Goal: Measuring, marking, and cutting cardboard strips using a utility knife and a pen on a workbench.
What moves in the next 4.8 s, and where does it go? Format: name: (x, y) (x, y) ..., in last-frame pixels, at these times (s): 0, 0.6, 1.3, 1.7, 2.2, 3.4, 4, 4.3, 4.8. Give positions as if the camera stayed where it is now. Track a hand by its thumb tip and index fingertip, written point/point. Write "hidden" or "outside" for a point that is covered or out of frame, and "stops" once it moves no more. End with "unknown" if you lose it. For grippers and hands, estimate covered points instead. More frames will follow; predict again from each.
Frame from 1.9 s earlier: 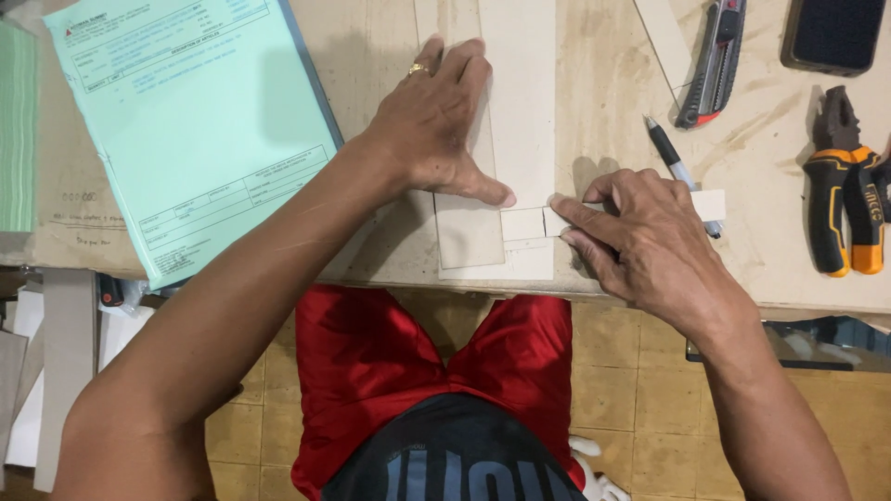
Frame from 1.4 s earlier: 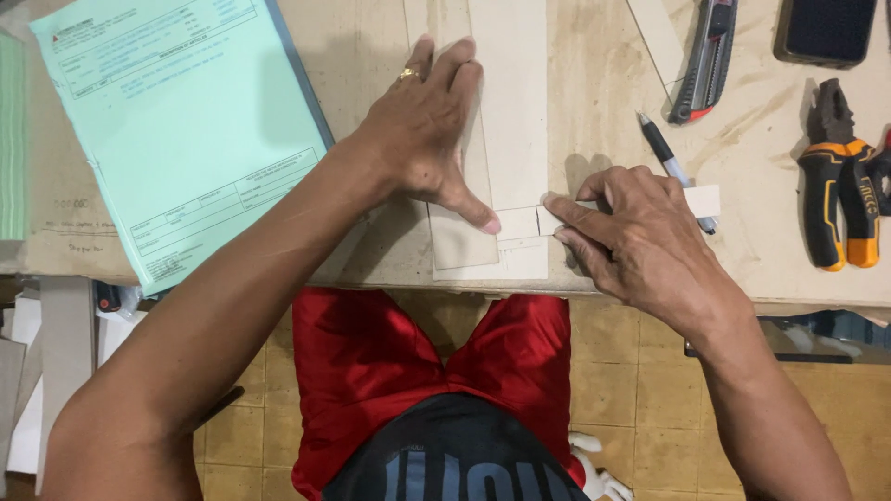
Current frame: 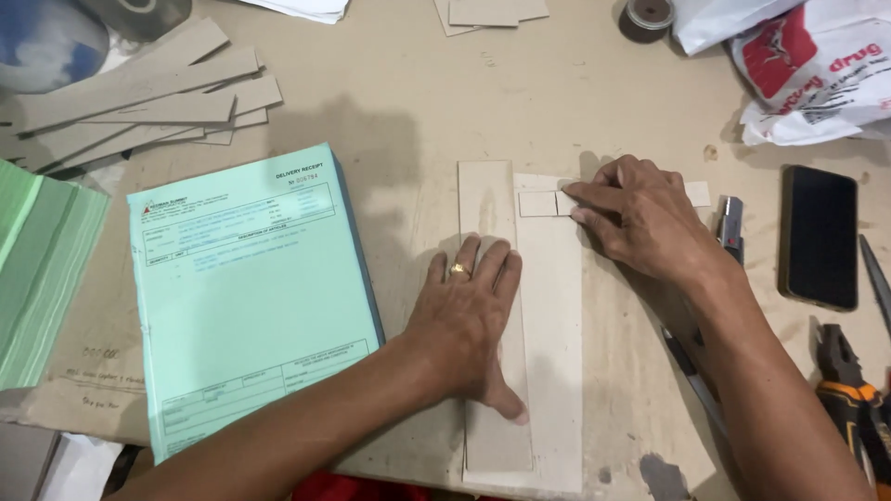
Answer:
short wide cardboard template with black marks: (614, 199) (612, 197) (614, 199) (614, 201) (613, 200) (617, 201) (647, 367) (665, 465) (651, 470)
left hand: (521, 425)/(516, 254) (525, 430)/(516, 256) (525, 430)/(522, 260) (525, 432)/(524, 262) (524, 433)/(522, 262) (523, 433)/(521, 260) (521, 425)/(514, 266) (518, 425)/(510, 277) (519, 426)/(510, 281)

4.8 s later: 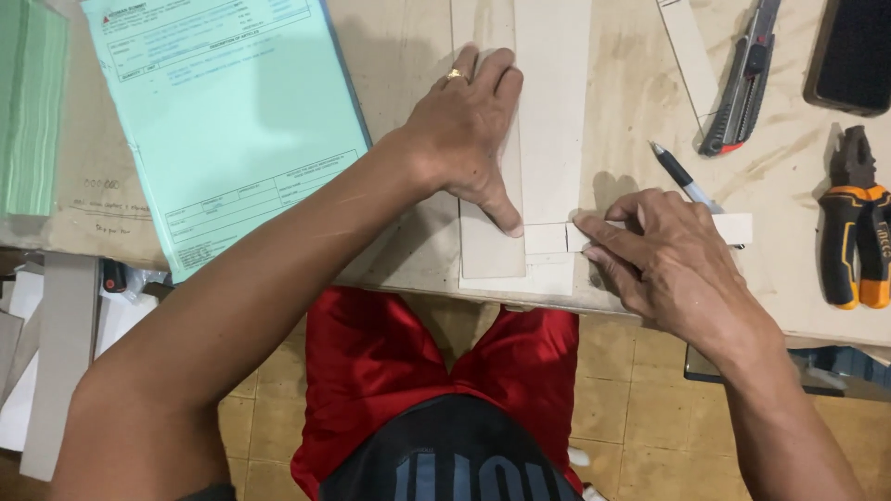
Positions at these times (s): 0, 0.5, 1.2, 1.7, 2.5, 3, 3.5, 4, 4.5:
short wide cardboard template with black marks: (638, 234) (637, 235) (635, 236) (687, 201) (826, 178) (819, 182) stops
gray and red utility knife: (742, 78) (742, 78) (742, 78) (742, 78) (742, 78) (744, 55) (735, 144) (640, 139) (554, 58)
left hand: (515, 239)/(509, 95) (519, 245)/(506, 100) (518, 247)/(510, 84) (497, 236)/(507, 94) (516, 218)/(505, 74) (510, 215)/(507, 72) (512, 219)/(504, 76) (514, 216)/(505, 67) (505, 211)/(501, 70)
right hand: (595, 258)/(581, 222) (594, 261)/(578, 220) (597, 260)/(577, 221) (688, 224)/(683, 197) (748, 155)/(737, 150) (737, 88)/(791, 30) (757, 142)/(693, 172) (635, 165)/(663, 101) (543, 63)/(552, 11)

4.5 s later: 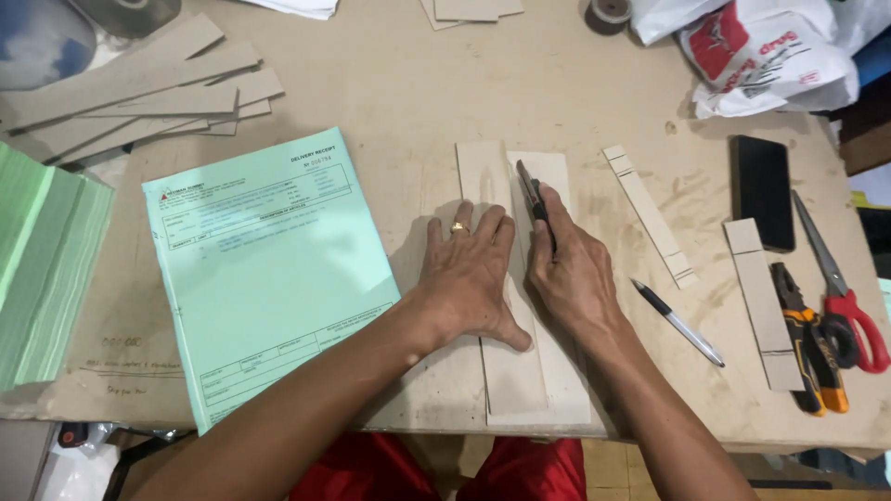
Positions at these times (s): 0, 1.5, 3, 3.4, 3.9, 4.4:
gray and red utility knife: (536, 209) (556, 385) (531, 204) (521, 200) (548, 341) (563, 452)
right hand: (540, 227)/(542, 187) (563, 431)/(565, 370) (531, 227)/(532, 188) (518, 219)/(515, 185) (553, 378)/(545, 329) outside/(573, 442)

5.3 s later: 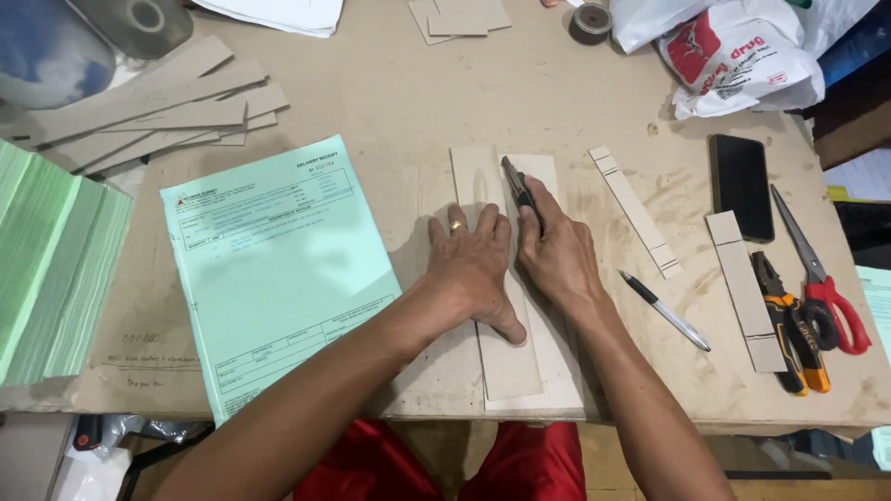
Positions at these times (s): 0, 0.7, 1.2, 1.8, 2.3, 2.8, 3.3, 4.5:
gray and red utility knife: (522, 196) (528, 250) (561, 418) (573, 257) (522, 198) (528, 238) (591, 432) (590, 348)
long plain cardboard strip: (494, 269) (494, 269) (494, 269) (494, 269) (494, 269) (494, 269) (494, 269) (459, 331)
left hand: (516, 347)/(499, 231) (516, 340)/(499, 228) (523, 347)/(500, 230) (520, 350)/(500, 230) (521, 349)/(499, 230) (517, 345)/(499, 229) (526, 348)/(502, 228) (468, 396)/(491, 379)
right hand: (526, 214)/(523, 179) (525, 265)/(520, 233) (575, 476)/(570, 407) (578, 283)/(581, 242) (525, 215)/(522, 182) (527, 257)/(515, 235) (603, 476)/(601, 416) (584, 359)/(581, 329)

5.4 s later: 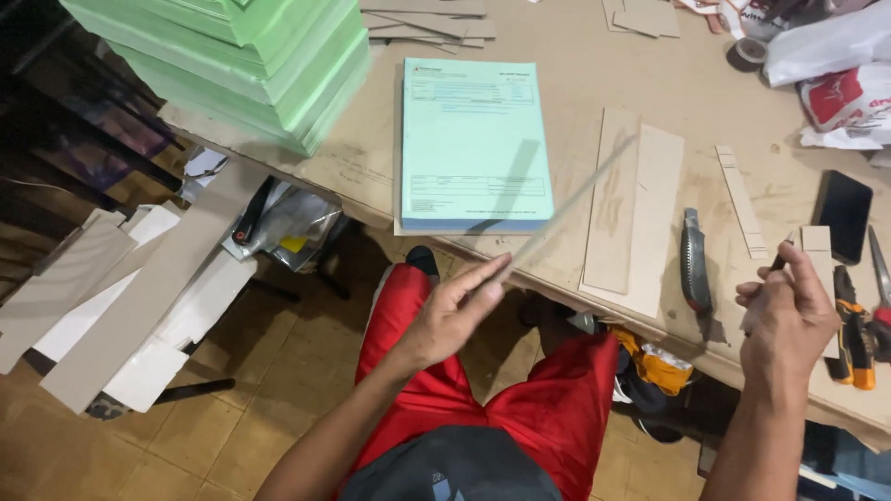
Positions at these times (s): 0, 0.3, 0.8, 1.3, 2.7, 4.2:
black and silver pen: (770, 278) (736, 301) (704, 294) (700, 301) (695, 299) (703, 311)
long plain cardboard strip: (560, 214) (560, 222) (382, 141) (399, 135) (365, 152) (396, 133)
left hand: (496, 290)/(505, 255) (493, 297)/(490, 255) (374, 171)/(388, 174) (396, 167)/(403, 177) (376, 226)/(353, 196) (396, 182)/(397, 163)
right hand: (778, 278)/(781, 246) (747, 284)/(754, 265) (710, 284)/(714, 263) (709, 281)/(707, 264) (700, 286)/(700, 268) (715, 293)/(706, 280)

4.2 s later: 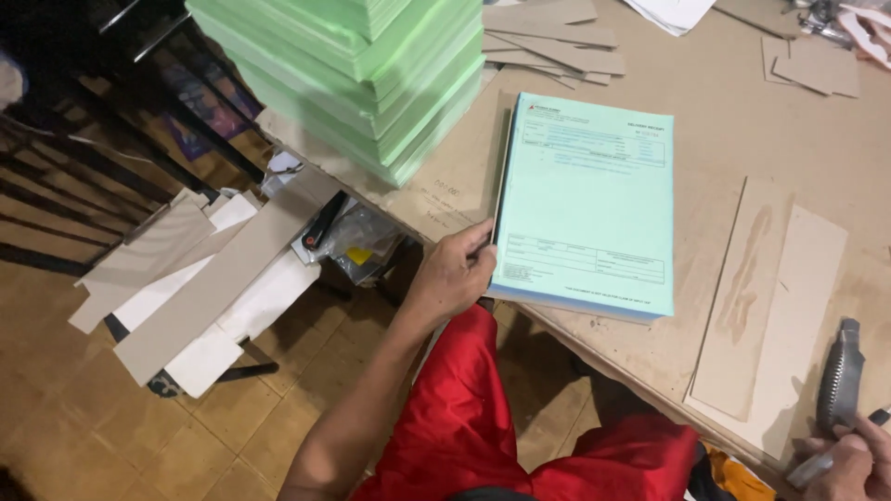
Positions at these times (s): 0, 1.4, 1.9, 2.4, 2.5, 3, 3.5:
black and silver pen: (833, 454) hidden hidden (804, 451) (832, 460) outside (656, 264)
long plain cardboard strip: (501, 188) (502, 195) (501, 185) (468, 179) (482, 179) (583, 257) (575, 270)
left hand: (493, 247)/(493, 218) (522, 207)/(506, 190) (529, 156)/(519, 160) (472, 172)/(473, 181) (472, 156)/(468, 173) (606, 291)/(603, 275) (526, 296)/(550, 282)

